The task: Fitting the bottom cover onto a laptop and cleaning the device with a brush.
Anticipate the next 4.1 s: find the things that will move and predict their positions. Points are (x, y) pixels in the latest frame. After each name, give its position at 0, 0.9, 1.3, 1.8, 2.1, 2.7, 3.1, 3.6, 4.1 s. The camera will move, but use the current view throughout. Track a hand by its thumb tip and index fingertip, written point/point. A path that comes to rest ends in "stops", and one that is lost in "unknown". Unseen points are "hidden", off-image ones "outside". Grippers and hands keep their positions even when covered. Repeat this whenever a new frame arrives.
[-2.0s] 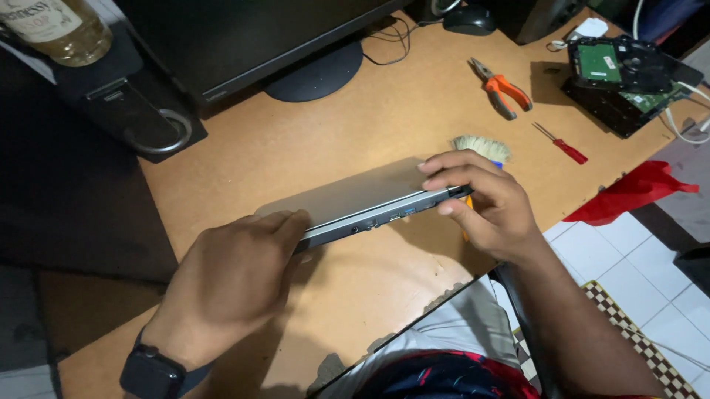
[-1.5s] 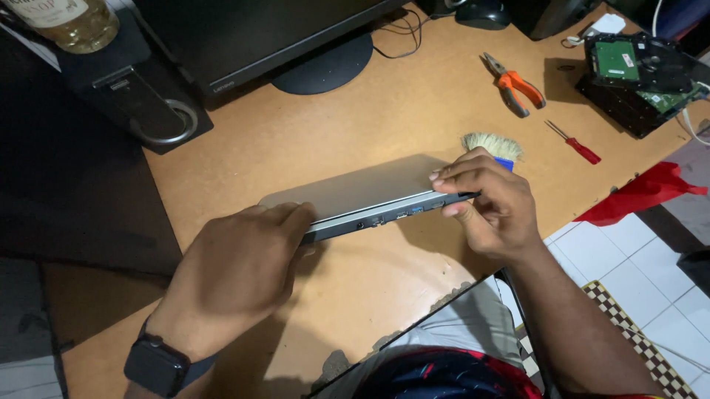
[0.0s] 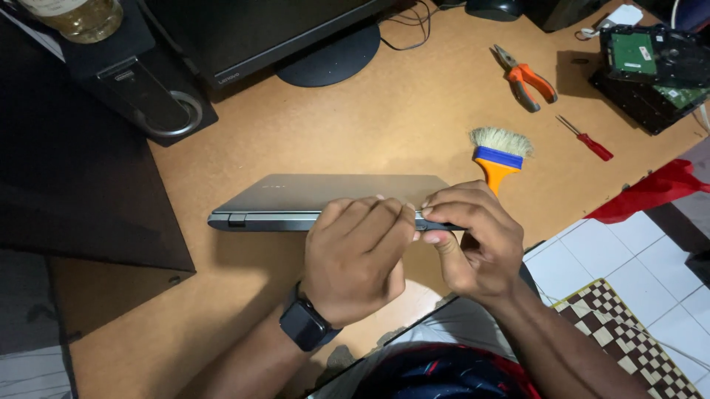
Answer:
small red screwdriver: (587, 140) (587, 140) (587, 140) (587, 161) (587, 171) (492, 258) (482, 251) (479, 240) (486, 243)
left hand: (396, 237)/(412, 214) (401, 228)/(414, 212) (411, 224)/(412, 212) (410, 228)/(412, 211) (409, 226)/(412, 210) (412, 225)/(412, 207) (386, 230)/(412, 209) (392, 237)/(413, 210) (403, 229)/(412, 212)
right hand: (428, 228)/(427, 217) (423, 235)/(438, 204) (501, 207)/(508, 169) (583, 141)/(576, 129) (587, 181)/(571, 156) (467, 257)/(455, 243) (458, 252)/(448, 236) (450, 239)/(441, 240) (457, 240)/(444, 235)

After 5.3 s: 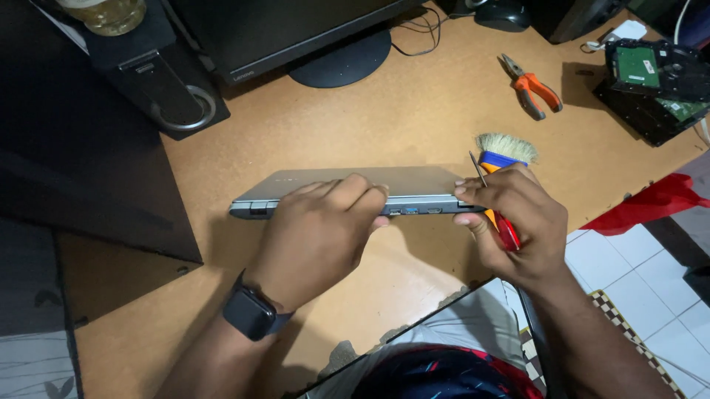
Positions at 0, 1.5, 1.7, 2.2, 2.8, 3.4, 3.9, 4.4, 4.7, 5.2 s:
silver and black laptop: (366, 191) (412, 207) (410, 209) (407, 212) (395, 213) (396, 240) (412, 267) (436, 273) (434, 276) (429, 274)
small red screwdriver: (497, 215) (537, 194) (539, 198) (522, 205) (514, 195) (504, 180) (496, 193) (549, 214) (552, 217) (544, 217)
left hand: (384, 223)/(376, 205) (329, 279)/(314, 249) (329, 281)/(318, 253) (339, 290)/(321, 258) (346, 295)/(326, 259) (281, 298)/(293, 270) (300, 342)/(301, 313) (350, 350)/(342, 323) (335, 364)/(339, 330) (351, 357)/(335, 319)
right hand: (457, 215)/(461, 197) (501, 208)/(519, 179) (501, 209)/(518, 182) (497, 224)/(499, 187) (370, 264)/(357, 253) (489, 287)/(474, 203) (484, 250)/(483, 220) (530, 285)/(523, 238) (530, 287)/(523, 239) (521, 285)/(517, 238)

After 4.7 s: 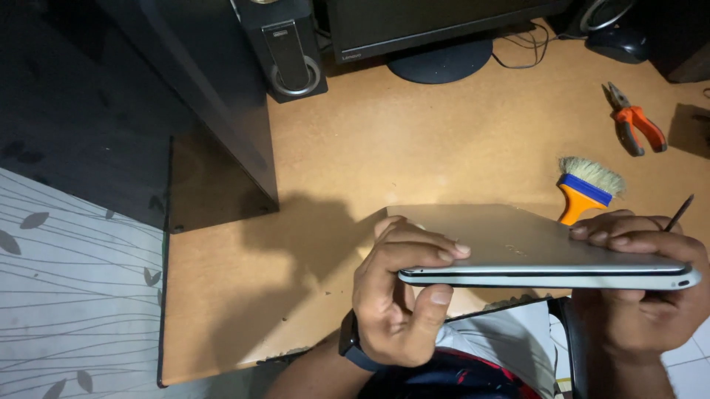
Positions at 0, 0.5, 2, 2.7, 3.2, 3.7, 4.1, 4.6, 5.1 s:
silver and black laptop: (532, 249) (526, 248) (580, 231) (582, 250) (561, 211) (467, 185) (470, 184) (476, 182) (469, 184)
small red screwdriver: (677, 217) (670, 215) (581, 248) (588, 263) (560, 234) (551, 210) (547, 229) (587, 223) (667, 210)
orange and blue paintbrush: (584, 195) (584, 195) (584, 195) (584, 195) (584, 195) (584, 195) (576, 212) (598, 250) (617, 137)
left hand: (443, 286)/(444, 264) (452, 288)/(438, 258) (420, 290)/(421, 269) (457, 293)/(434, 258) (418, 282)/(400, 250) (374, 240)/(353, 214) (390, 240)/(370, 215) (412, 238)/(394, 209) (414, 235)/(390, 212)
right hand: (626, 288)/(622, 248) (616, 284)/(616, 245) (624, 222)/(614, 215) (603, 236)/(609, 219) (576, 214)/(562, 207) (583, 243)/(551, 212) (575, 258)/(556, 234) (700, 264)/(697, 251) (681, 201)/(659, 167)

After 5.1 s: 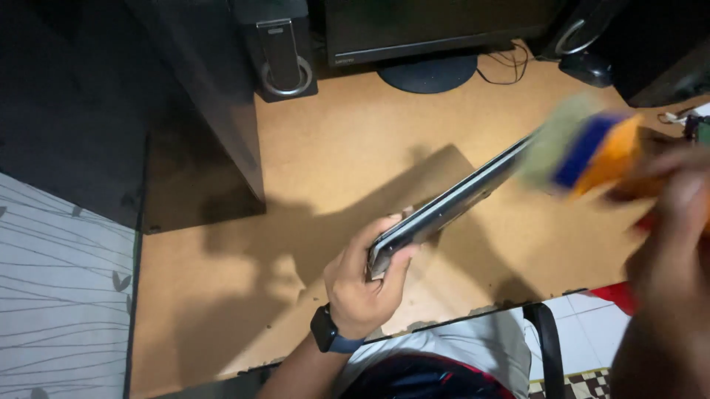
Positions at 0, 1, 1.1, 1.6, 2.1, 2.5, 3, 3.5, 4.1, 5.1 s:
silver and black laptop: (466, 193) (464, 189) (466, 187) (467, 196) (476, 192) (451, 191) (444, 178) (477, 134) (435, 126) (471, 196)
small red screwdriver: (646, 222) hidden hidden hidden hidden (647, 171) (597, 186) (637, 183) (686, 180) (626, 198)
orange and blue paintbrush: (608, 153) (613, 137) (647, 143) (646, 171) (624, 166) (703, 168) (644, 184) (491, 294) (658, 177) (641, 239)
left hand: (410, 242)/(387, 218) (407, 243)/(384, 220) (408, 243)/(385, 221) (415, 253)/(396, 232) (417, 254)/(396, 225) (371, 245)/(365, 207) (351, 209)/(352, 179) (337, 143)/(359, 154) (302, 122)/(331, 112) (344, 137)/(368, 147)
right hand: (658, 214)/(639, 182) (638, 143)/(632, 142) (659, 139)/(664, 136) (679, 190)/(667, 176) (644, 181)/(647, 194) (627, 220)/(575, 213) (553, 218)/(532, 208) (481, 355)/(455, 309) (632, 208)/(609, 204) (606, 219)/(596, 203)

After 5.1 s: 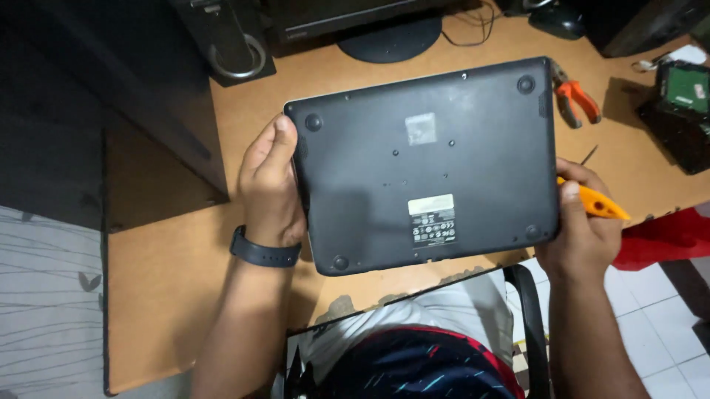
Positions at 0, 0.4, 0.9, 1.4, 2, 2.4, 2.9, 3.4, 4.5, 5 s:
silver and black laptop: (427, 168) (417, 170) (428, 176) (419, 179) (415, 181) (413, 179) (411, 168) (385, 159) (412, 158) (436, 161)
small red screwdriver: (587, 158) (582, 159) (583, 162) hidden hidden hidden (542, 150) (606, 159) hidden (632, 198)
orange and blue paintbrush: (582, 197) (585, 198) (606, 192) (594, 191) (584, 189) (581, 186) (550, 177) (557, 169) (371, 290) (603, 171)
left hand: (284, 117)/(311, 125) (278, 120)/(302, 118) (298, 146)/(301, 119) (296, 148)/(294, 125) (291, 152)/(289, 124) (291, 153)/(279, 117) (329, 153)/(330, 124) (325, 159)/(322, 141) (352, 187)/(337, 156) (367, 193)/(360, 168)
right hand: (568, 182)/(560, 165) (564, 179)/(554, 166) (576, 177)/(560, 157) (563, 178)/(543, 161) (554, 178)/(534, 160) (550, 176)/(530, 159) (530, 169)/(519, 151) (595, 167)/(567, 160) (396, 324)/(391, 317) (602, 195)/(601, 179)

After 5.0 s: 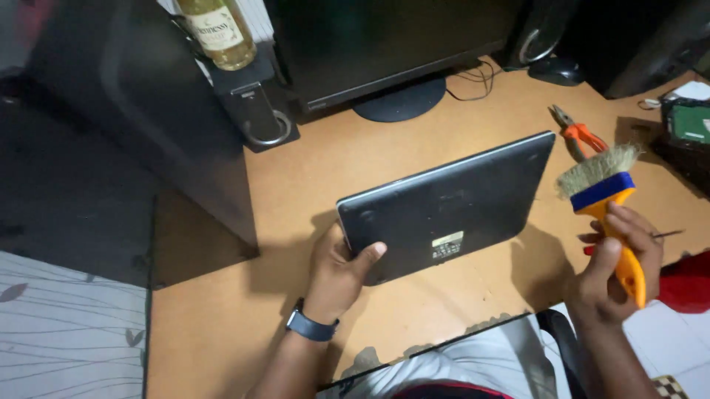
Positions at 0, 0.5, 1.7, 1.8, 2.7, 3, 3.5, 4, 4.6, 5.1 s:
silver and black laptop: (446, 211) (446, 214) (471, 221) (465, 220) (467, 226) (467, 221) (467, 227) (452, 221) (461, 223) (464, 225)
small red screwdriver: (643, 238) (607, 211) (601, 208) (599, 208) (569, 213) (566, 210) (563, 210) hidden hidden hidden
orange and blue paintbrush: (610, 213) (577, 211) (573, 223) (574, 222) (556, 241) stops
left hand: (383, 243)/(376, 220) (383, 247)/(375, 221) (379, 242)/(425, 191) (398, 242)/(424, 189) (406, 245)/(433, 201) (405, 242)/(432, 198) (390, 252)/(425, 211) (366, 241)/(391, 230) (366, 233)/(388, 231) (365, 239)/(394, 232)
right hand: (613, 236)/(610, 220) (577, 221)/(568, 206) (572, 218)/(560, 210) (567, 219)/(557, 212) (542, 230)/(539, 221) (539, 230)/(537, 222) stops

